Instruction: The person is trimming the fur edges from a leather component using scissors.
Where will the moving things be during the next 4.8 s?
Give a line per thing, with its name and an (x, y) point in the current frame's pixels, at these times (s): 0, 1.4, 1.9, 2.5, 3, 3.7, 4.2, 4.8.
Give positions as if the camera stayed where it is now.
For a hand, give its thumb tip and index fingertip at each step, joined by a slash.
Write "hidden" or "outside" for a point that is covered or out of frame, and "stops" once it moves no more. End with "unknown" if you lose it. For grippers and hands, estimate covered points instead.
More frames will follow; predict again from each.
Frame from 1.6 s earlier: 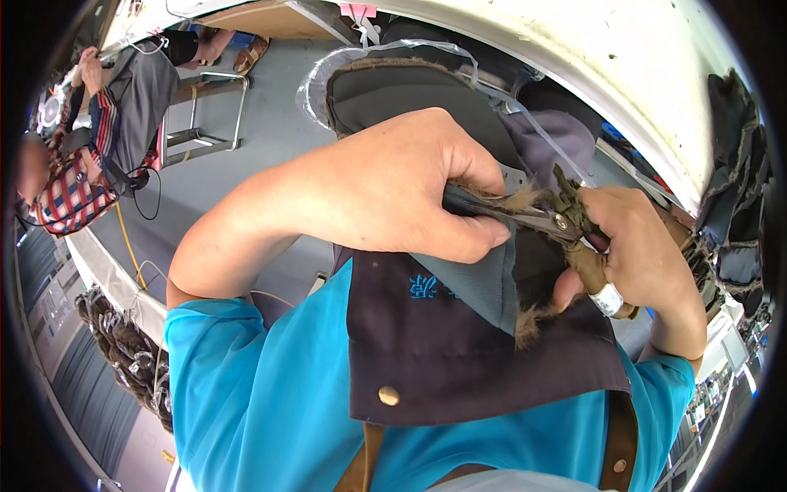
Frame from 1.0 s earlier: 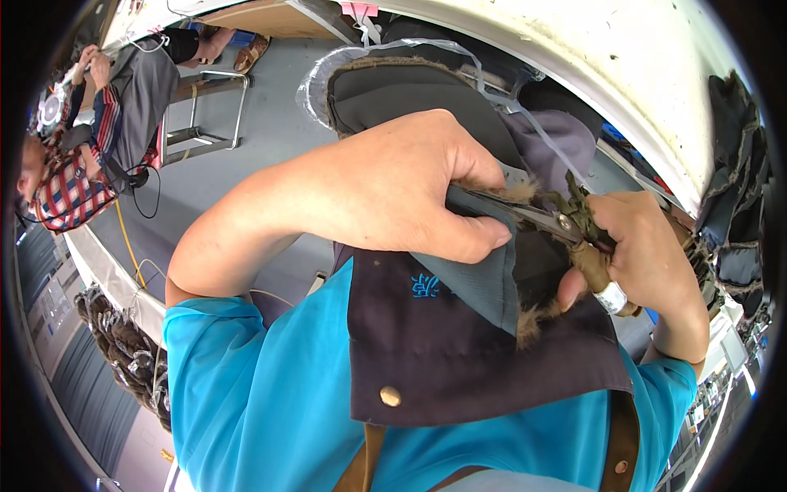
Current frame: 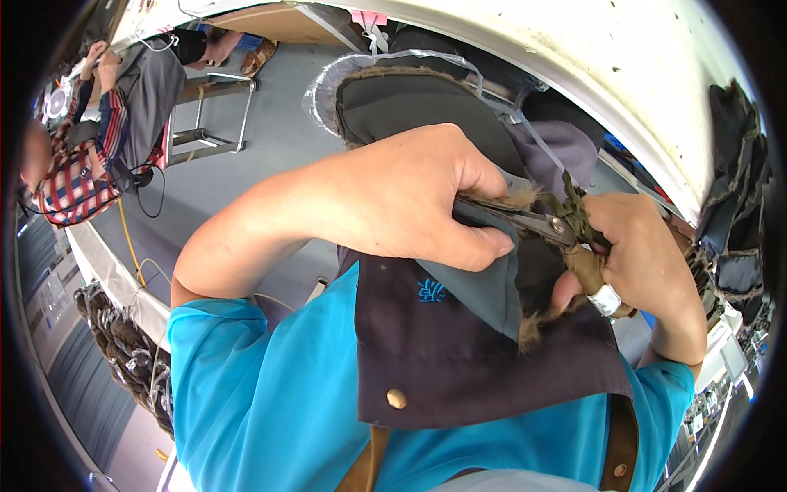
scissors with cloth-wrapped handles: (561, 229) (682, 128) (674, 134) (681, 131) (672, 125) hidden hidden hidden
fur-edged teal and black hat piece: (473, 240) hidden hidden hidden hidden outside outside outside
fur-edged teal and black hat piece: hidden (757, 241) (757, 241) (757, 241) (757, 241) (757, 241) (757, 194) hidden
white work glove: hidden hidden outside outside (631, 2) outside stops
right hand: (572, 258)/(596, 237) (680, 125)/(659, 128) (669, 114)/(650, 122) (678, 121)/(660, 128) (667, 116)/(646, 127) unknown

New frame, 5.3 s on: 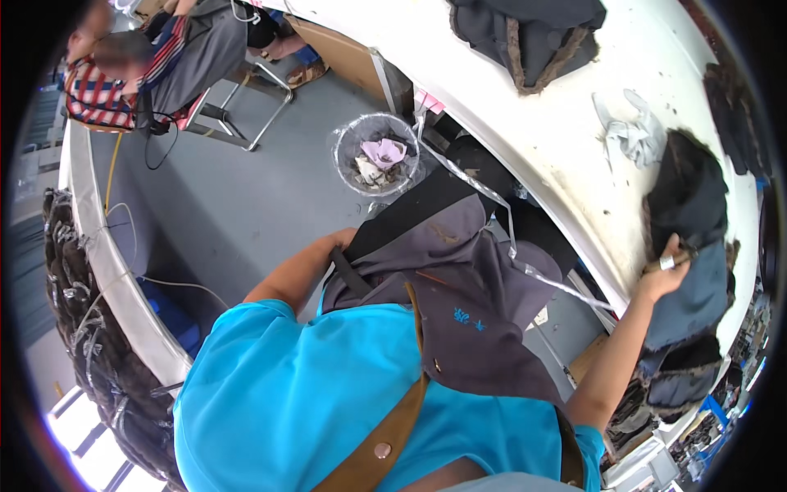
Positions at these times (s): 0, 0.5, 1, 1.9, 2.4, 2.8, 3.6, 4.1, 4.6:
scissors with cloth-wrapped handles: (674, 258) (676, 312) (658, 283) (669, 288) (663, 296) hidden hidden (555, 226) (565, 232)
fur-edged teal and black hat piece: (686, 240) (685, 258) (684, 248) (673, 237) (709, 247) hidden (630, 298) (470, 251) (477, 242)
left hand: (370, 246)/(371, 245) (366, 238)/(356, 238) (453, 113)/(451, 72) (707, 251)/(730, 236) (742, 312)/(751, 292) unknown
right hand: (673, 236)/(674, 243) (677, 298)/(671, 289) (684, 280)/(670, 265) (676, 272)/(666, 259) (671, 279)/(662, 264) (676, 273)/(673, 257) (645, 306)/(646, 260) (532, 299)/(535, 240) (534, 265)/(540, 240)

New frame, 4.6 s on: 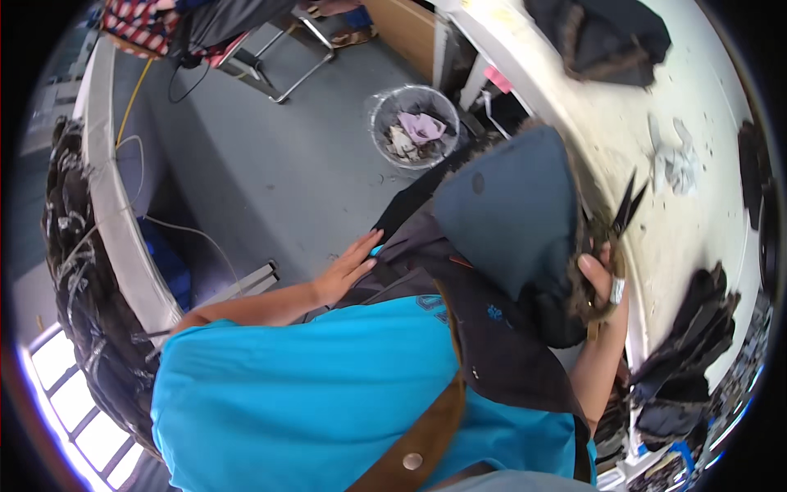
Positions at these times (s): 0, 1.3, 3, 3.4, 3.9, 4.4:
scissors with cloth-wrapped handles: (612, 236) (624, 297) (658, 299) (599, 235) (584, 301) (557, 311)
fur-edged teal and black hat piece: (516, 234) (529, 269) (524, 300) (521, 308) (517, 285) (517, 296)
left hand: (376, 251)/(376, 226) (545, 237)/(549, 219) (536, 280)/(533, 275) (534, 284)/(535, 275) (522, 263)/(532, 248) (522, 275)/(530, 256)
right hand: (583, 260)/(586, 241) (574, 324)/(597, 308) (630, 325)/(629, 297) (552, 268)/(568, 227) (547, 357)/(568, 287) (519, 363)/(552, 298)

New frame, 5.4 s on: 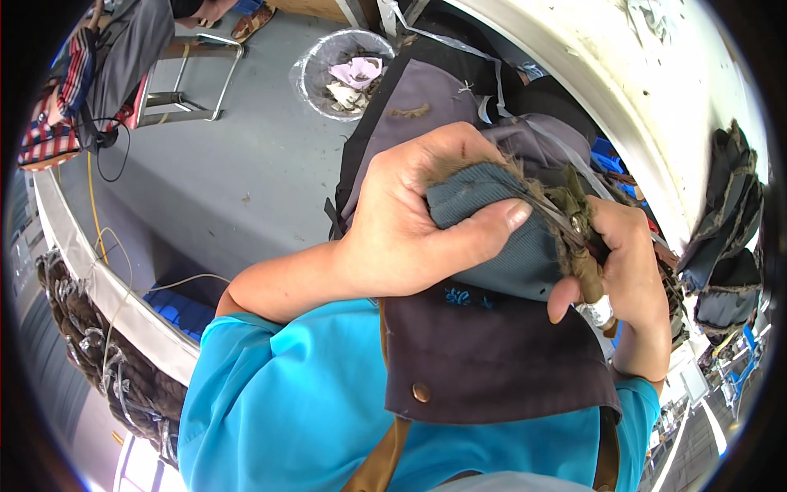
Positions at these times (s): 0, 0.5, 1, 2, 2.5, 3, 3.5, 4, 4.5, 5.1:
scissors with cloth-wrapped handles: (573, 231) (573, 203) (574, 202) (580, 218) (581, 227) (584, 223) (585, 231) (591, 220) (593, 234) (590, 236)
fur-edged teal and black hat piece: (510, 240) (505, 244) (515, 237) (518, 247) (515, 269) (534, 232) (527, 241) (528, 243) (527, 251) (530, 244)
left hand: (515, 213)/(507, 187) (513, 194)/(513, 166) (521, 184)/(515, 156) (534, 194)/(526, 161) (538, 217)/(529, 183) (530, 202)/(528, 179) (528, 212)/(525, 184) (534, 215)/(534, 189) (529, 232)/(536, 201) (532, 212)/(528, 190)
right hand: (546, 292)/(562, 225) (545, 284)/(562, 229) (548, 275)/(577, 239) (556, 295)/(559, 225) (552, 306)/(559, 224) (554, 295)/(571, 231) (559, 291)/(573, 236) (558, 299)/(578, 230) (564, 309)/(584, 248) (560, 315)/(580, 262)

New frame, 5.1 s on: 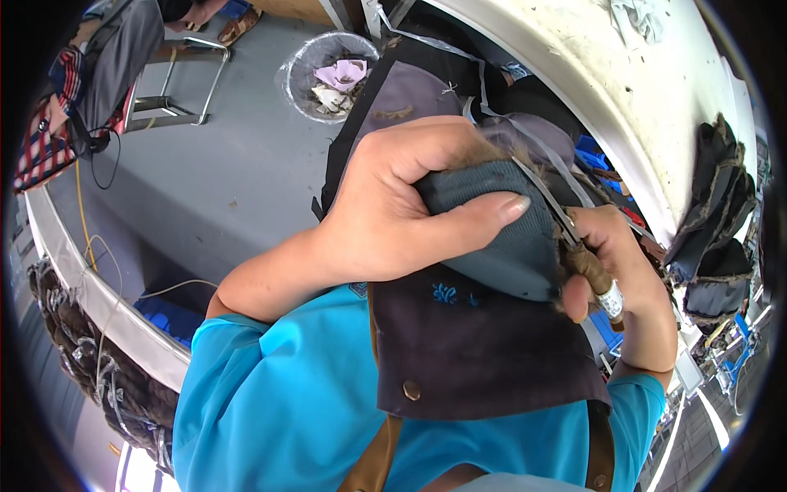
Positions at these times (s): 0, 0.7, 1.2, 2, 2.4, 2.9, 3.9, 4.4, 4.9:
scissors with cloth-wrapped handles: (571, 230) (577, 228) (588, 227) (589, 221) (596, 224) (608, 229) (610, 236) (608, 237) (603, 237)
fur-edged teal and black hat piece: (507, 239) (514, 248) (519, 249) (517, 249) (519, 253) (519, 247) (526, 262) stops
left hand: (508, 208)/(504, 187) (517, 216)/(511, 198) (511, 229)/(516, 209) (509, 236)/(507, 215) (508, 245)/(507, 219) (496, 233)/(489, 209) (497, 252)/(486, 230) (504, 251)/(491, 228) (501, 253)/(496, 227)
right hand: (543, 308)/(561, 256) (551, 300)/(558, 244) (570, 282)/(577, 242) (573, 281)/(580, 231) (602, 259)/(608, 234) (600, 281)/(618, 245) (625, 257)/(642, 233) (618, 265)/(627, 220) (609, 272)/(625, 218)

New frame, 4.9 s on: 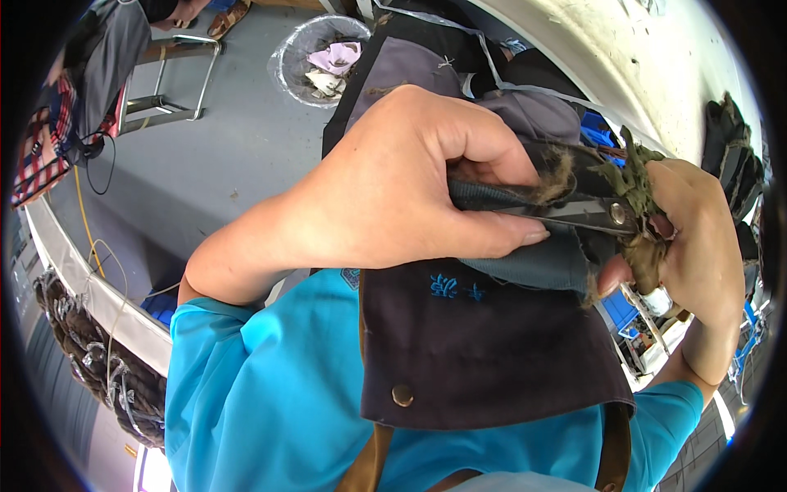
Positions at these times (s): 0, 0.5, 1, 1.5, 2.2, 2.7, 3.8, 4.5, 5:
scissors with cloth-wrapped handles: (617, 215) (616, 213) (603, 210) (597, 207) (649, 138) (635, 223) (620, 238) (667, 174) (699, 144)
fur-edged teal and black hat piece: (539, 246) (537, 243) (532, 245) (532, 245) (522, 220) (558, 249) (544, 256) (542, 244) (548, 204)
left hand: (509, 233)/(503, 204) (509, 231)/(478, 206) (505, 232)/(474, 202) (505, 232)/(471, 202) (516, 188)/(521, 159) (518, 239)/(547, 213) (518, 246)/(534, 223) (528, 223)/(539, 199) (465, 141)/(466, 46)
right hand: (625, 254)/(641, 196) (628, 257)/(659, 212) (622, 243)/(644, 195) (623, 243)/(641, 194) (589, 241)/(568, 168) (622, 269)/(651, 228) (608, 281)/(655, 237) (654, 289)/(608, 194) (622, 247)/(628, 101)

